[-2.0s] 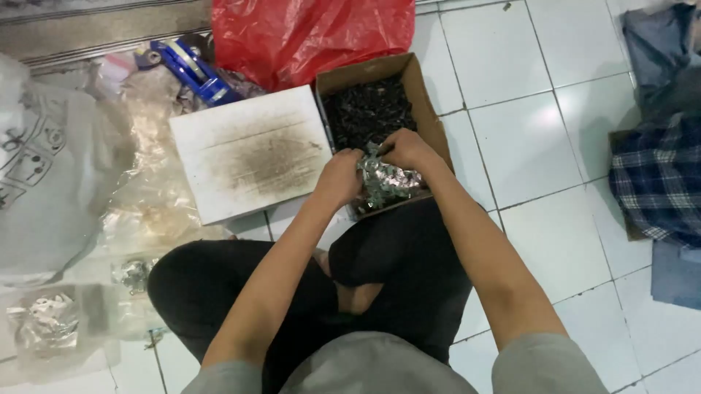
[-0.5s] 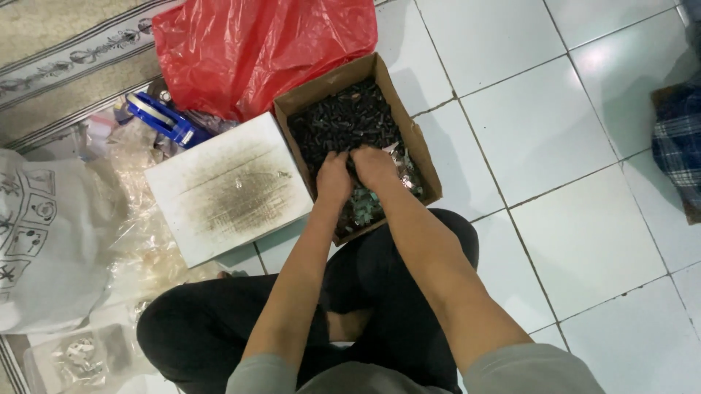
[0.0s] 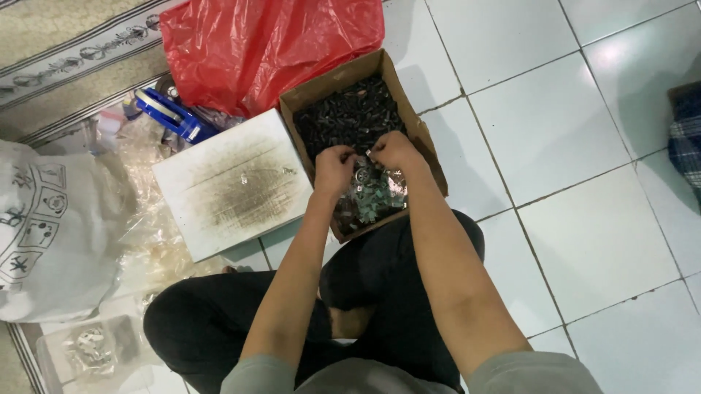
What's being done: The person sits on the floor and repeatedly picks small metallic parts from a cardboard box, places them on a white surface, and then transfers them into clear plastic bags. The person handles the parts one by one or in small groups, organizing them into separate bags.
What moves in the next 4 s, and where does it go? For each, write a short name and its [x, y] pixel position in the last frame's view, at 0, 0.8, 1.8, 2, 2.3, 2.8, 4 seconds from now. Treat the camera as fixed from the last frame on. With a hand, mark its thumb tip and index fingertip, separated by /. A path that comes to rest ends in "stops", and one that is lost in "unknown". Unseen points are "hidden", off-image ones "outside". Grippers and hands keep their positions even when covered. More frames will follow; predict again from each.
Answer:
bunch of small silver metal parts: [357, 162] [339, 156] [340, 147] [334, 147] [329, 152] [332, 159] [328, 167]
left hand: [355, 155]/[355, 149] [341, 146]/[347, 146] [335, 139]/[341, 135] [331, 141]/[336, 136] [324, 147]/[330, 143] [332, 143]/[334, 148] [315, 153]/[330, 152]
right hand: [372, 155]/[372, 155] [369, 165]/[362, 163] [349, 163]/[347, 156] [341, 187]/[347, 169] [349, 176]/[346, 173] [341, 160]/[341, 154] [341, 162]/[341, 155]

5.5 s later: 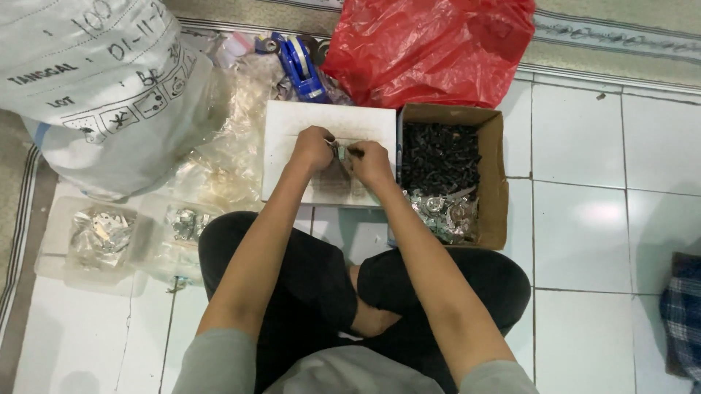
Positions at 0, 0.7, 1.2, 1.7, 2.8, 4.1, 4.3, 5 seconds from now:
bunch of small silver metal parts: hidden hidden [413, 201] [424, 200] [409, 186] [417, 196] [416, 197] [346, 157]
left hand: [325, 146]/[331, 136] [431, 197]/[437, 190] [425, 192]/[426, 186] [444, 183]/[434, 190] [434, 182]/[435, 179] [436, 197]/[432, 188] [435, 198]/[433, 189] [345, 157]/[345, 148]
right hand: [352, 158]/[347, 147] [420, 222]/[427, 205] [429, 219]/[423, 210] [450, 200]/[443, 192] [402, 222]/[407, 215] [440, 197]/[443, 187] [444, 199]/[445, 191] [354, 160]/[353, 152]

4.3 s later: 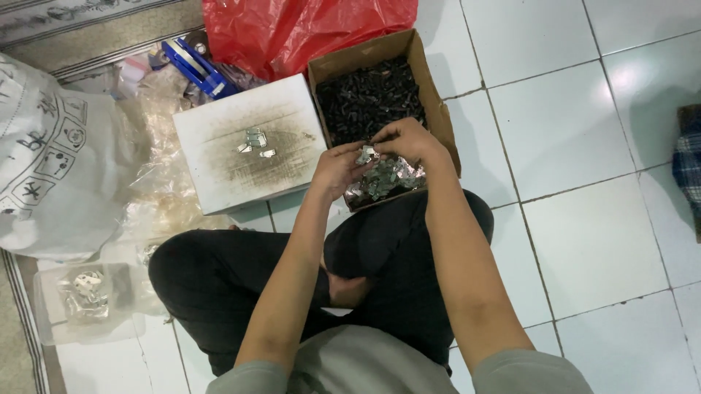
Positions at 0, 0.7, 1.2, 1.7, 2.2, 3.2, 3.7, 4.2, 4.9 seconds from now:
bunch of small silver metal parts: [366, 154] [286, 140] [278, 136] [261, 143] [261, 143] [261, 143] [261, 143] hidden hidden
bunch of small silver metal parts: hidden hidden hidden hidden hidden [369, 148] [307, 130] [265, 139] hidden
left hand: [364, 152]/[364, 142] [265, 143]/[264, 134] [243, 143]/[246, 130] [263, 149]/[268, 131] [364, 160]/[366, 164] [365, 143]/[370, 133] [299, 138]/[299, 124] [238, 135]/[245, 121] [152, 178]/[155, 170]
right hand: [374, 149]/[374, 140] [278, 142]/[276, 135] [277, 134]/[269, 124] [368, 156]/[377, 143] [367, 168]/[367, 163] [376, 144]/[380, 131] [312, 134]/[314, 121] [287, 128]/[274, 117] [292, 149]/[282, 133]

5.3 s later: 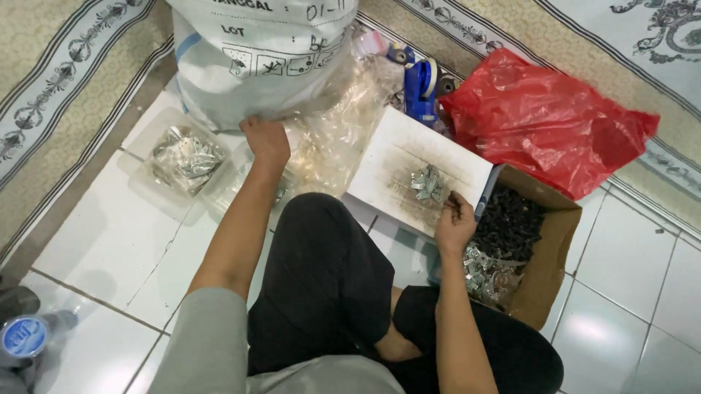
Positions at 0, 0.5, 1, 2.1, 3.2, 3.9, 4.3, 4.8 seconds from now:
small clear plastic bag: hidden hidden hidden hidden [334, 147] [347, 125] [409, 148] [440, 182]
left hand: [273, 139]/[272, 141] [270, 133]/[272, 133] [256, 120]/[256, 113] [326, 172]/[325, 169] [334, 166]/[332, 161] [340, 105]/[345, 104] [403, 134]/[405, 133] [434, 165]/[429, 141]
right hand: [448, 209]/[454, 193] [449, 209]/[454, 192] [447, 209]/[452, 193] [449, 209]/[454, 193] [359, 171]/[358, 157] [367, 147]/[367, 143] [433, 169]/[434, 162] [449, 187]/[446, 184]

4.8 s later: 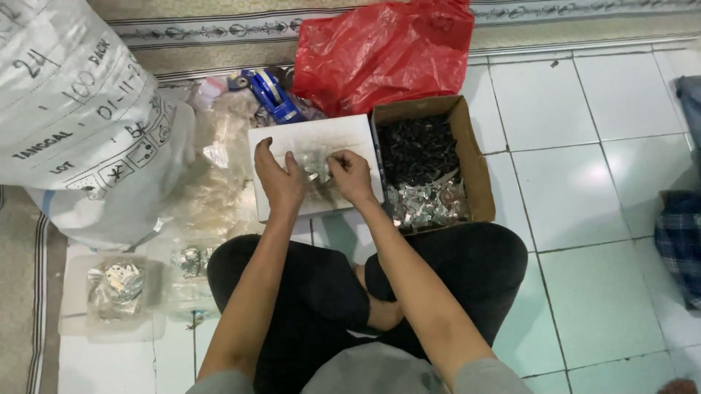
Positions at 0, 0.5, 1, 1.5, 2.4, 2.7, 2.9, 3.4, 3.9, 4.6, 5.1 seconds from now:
small clear plastic bag: [312, 162] [315, 161] [313, 164] [308, 157] [289, 148] [289, 150] [291, 152] [297, 154] [301, 156] [298, 153] [286, 151]
left hand: [287, 155]/[270, 140] [313, 160]/[316, 159] [309, 160]/[308, 158] [321, 169]/[306, 138] [298, 155]/[285, 135] [298, 156]/[286, 136] [302, 157]/[290, 138] [304, 159]/[295, 140] [310, 161]/[301, 139] [311, 159]/[299, 139] [297, 156]/[285, 135]
right hand: [329, 159]/[326, 158] [318, 168]/[320, 160] [319, 165]/[316, 156] [321, 143]/[319, 133] [330, 174]/[319, 158] [328, 170]/[323, 164] [329, 169]/[325, 165] [336, 139]/[334, 132] [313, 143]/[307, 141] [312, 132]/[300, 125] [322, 180]/[309, 170]

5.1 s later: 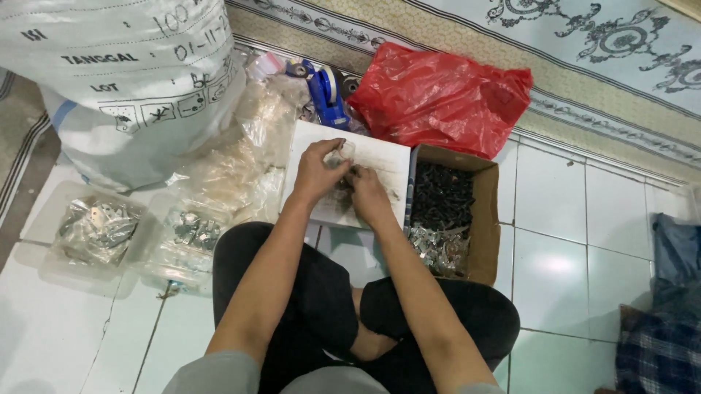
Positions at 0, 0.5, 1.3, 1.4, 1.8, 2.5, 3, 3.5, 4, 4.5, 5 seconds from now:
left hand: [347, 165]/[343, 140] [352, 172]/[349, 147] [358, 175]/[355, 150] [360, 175]/[355, 150] [350, 168]/[345, 146] [347, 167]/[344, 144] [352, 173]/[349, 150] [352, 171]/[350, 146] [343, 163]/[339, 142] [346, 169]/[343, 148] [347, 169]/[344, 149]
right hand: [356, 194]/[346, 179] [369, 168]/[370, 158] [370, 156]/[362, 140] [370, 149]/[364, 134] [360, 191]/[374, 170] [360, 177]/[354, 170] [362, 161]/[358, 150] [357, 154]/[355, 134] [353, 187]/[342, 176] [368, 170]/[372, 157] [368, 148]/[369, 139]

